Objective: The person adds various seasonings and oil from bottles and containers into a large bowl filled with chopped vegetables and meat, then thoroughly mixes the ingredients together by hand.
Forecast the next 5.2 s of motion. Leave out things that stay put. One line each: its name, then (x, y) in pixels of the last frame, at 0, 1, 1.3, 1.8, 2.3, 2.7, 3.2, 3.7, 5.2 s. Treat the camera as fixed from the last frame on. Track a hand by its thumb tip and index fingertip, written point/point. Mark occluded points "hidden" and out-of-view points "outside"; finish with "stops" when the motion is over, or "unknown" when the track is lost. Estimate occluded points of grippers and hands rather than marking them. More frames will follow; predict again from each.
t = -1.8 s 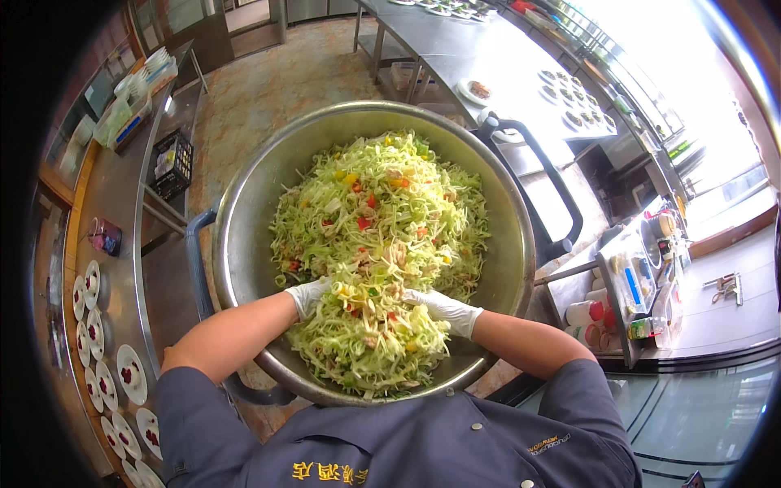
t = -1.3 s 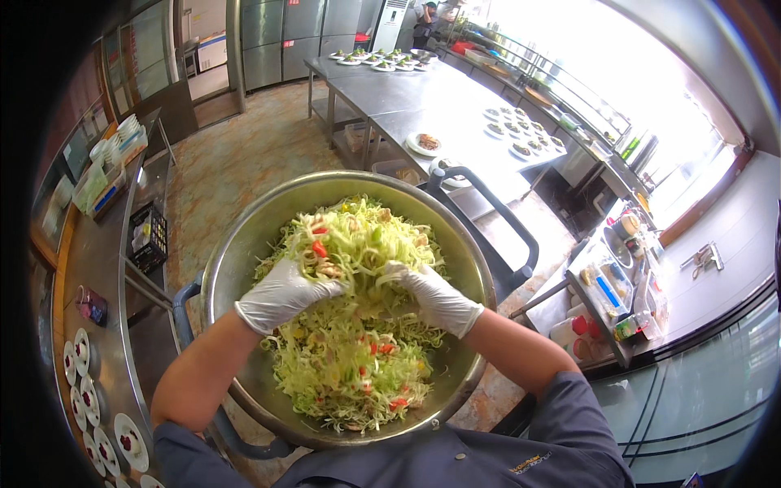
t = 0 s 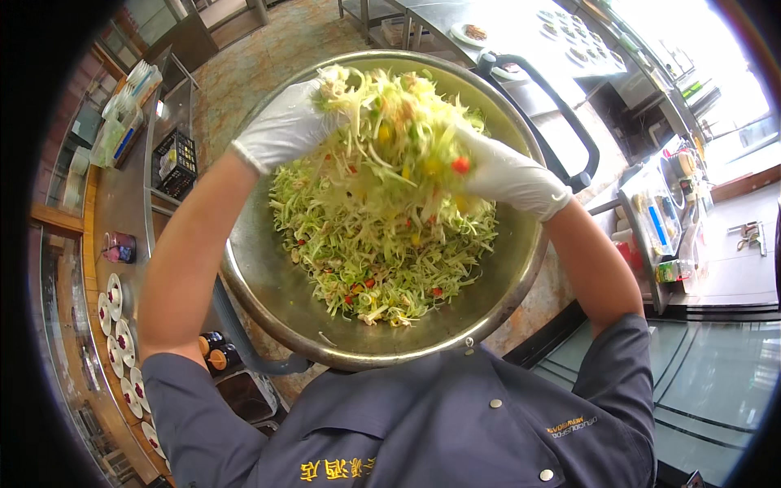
left hand: (363, 112)/(350, 103) (338, 169)/(336, 165) (387, 161)/(390, 149) (386, 180)/(387, 170) (400, 163)/(402, 153) (400, 139)/(401, 140) (474, 465)/(503, 434) (345, 228)/(344, 197) (307, 221)/(289, 229)
right hand: (448, 184)/(443, 149) (467, 263)/(445, 246) (476, 257)/(457, 225) (473, 267)/(465, 232) (470, 267)/(462, 234) (481, 268)/(475, 236) (478, 261)/(469, 228) (475, 241)/(466, 218) (456, 156)/(445, 172)

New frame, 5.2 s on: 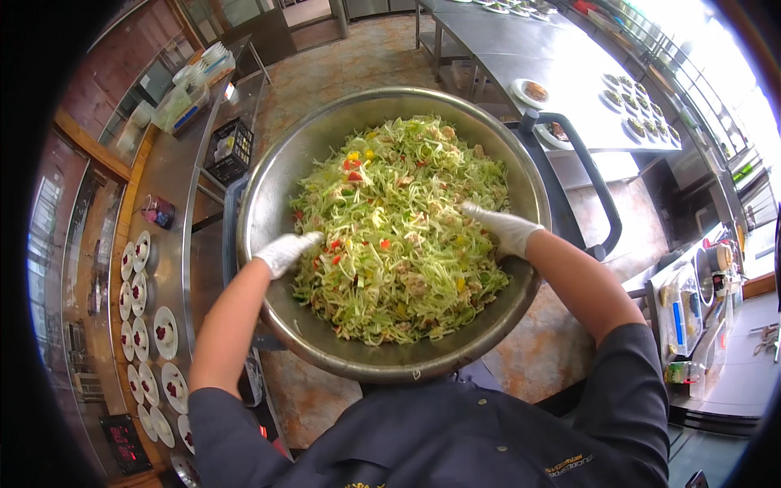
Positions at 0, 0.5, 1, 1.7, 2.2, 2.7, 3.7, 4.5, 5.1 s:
shredded cabbage salad with meat and peppers: (400, 229) (399, 226) (406, 233) (401, 232) (399, 232) (395, 219) (398, 234) (368, 219) (355, 231)
left hand: (322, 236)/(308, 239) (403, 223)/(400, 183) (368, 196)/(358, 196) (379, 147)/(371, 152) (390, 178)/(395, 162) (389, 114)/(377, 137) (368, 180)/(355, 181) (368, 168)/(378, 113) (310, 220)/(310, 210)
right hand: (469, 207)/(462, 222) (432, 196)/(430, 190) (447, 205)/(444, 213) (470, 149)/(472, 169) (430, 170)/(424, 176) (459, 145)/(460, 151) (475, 211)/(486, 230) (428, 178)/(434, 156) (448, 217)/(445, 199)

